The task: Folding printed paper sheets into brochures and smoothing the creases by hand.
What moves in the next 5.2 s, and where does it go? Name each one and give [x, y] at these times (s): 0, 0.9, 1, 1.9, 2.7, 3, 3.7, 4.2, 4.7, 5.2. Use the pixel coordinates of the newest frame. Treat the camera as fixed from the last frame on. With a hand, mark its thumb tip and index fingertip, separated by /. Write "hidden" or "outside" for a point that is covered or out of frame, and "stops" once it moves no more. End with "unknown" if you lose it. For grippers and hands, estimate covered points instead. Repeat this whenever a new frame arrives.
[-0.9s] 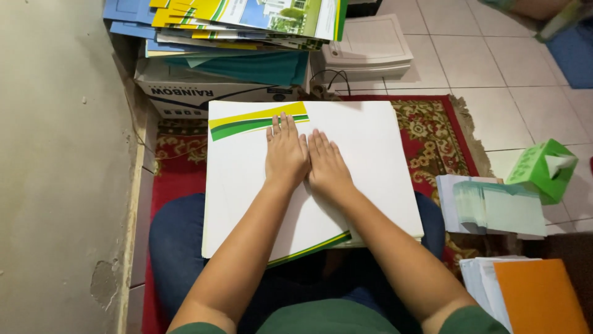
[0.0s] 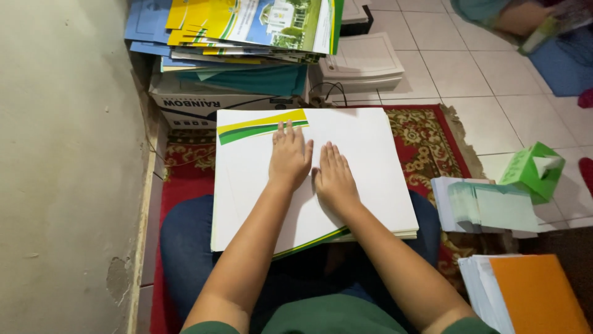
folded brochure with yellow and green stripes: [276, 182] [275, 178] [274, 178] [278, 180] [286, 173] [282, 178] [281, 180] [282, 181] [282, 180] [283, 96]
left hand: [313, 141]/[299, 127] [311, 132]/[297, 114] [309, 136]/[296, 119] [307, 141]/[298, 127] [309, 115]/[296, 98] [311, 141]/[301, 121] [305, 149]/[297, 129] [307, 145]/[299, 127] [310, 135]/[290, 112] [302, 134]/[288, 116]
right hand: [316, 170]/[323, 149] [318, 190]/[327, 166] [318, 189]/[325, 164] [310, 154]/[309, 130] [329, 211]/[330, 180] [320, 203]/[323, 175] [313, 167]/[320, 144] [339, 203]/[344, 183] [350, 183]/[343, 178] outside

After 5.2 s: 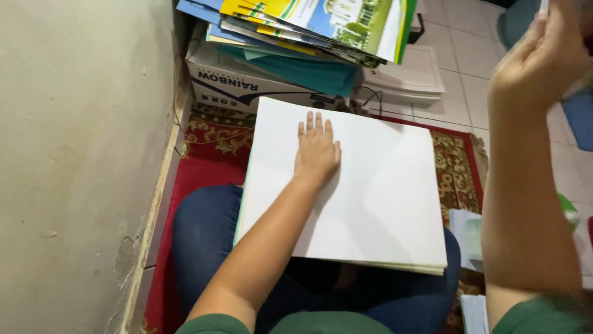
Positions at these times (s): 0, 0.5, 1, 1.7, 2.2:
folded brochure with yellow and green stripes: [335, 103] [354, 17] [361, 32] stops
left hand: [337, 143]/[325, 120] [337, 142]/[326, 118] [385, 190]/[397, 167] [375, 188]/[374, 158] [374, 191]/[368, 167]
right hand: [550, 13]/outside [359, 43]/[350, 37] [383, 153]/[353, 141] [426, 216]/[402, 187] [420, 231]/[435, 222]

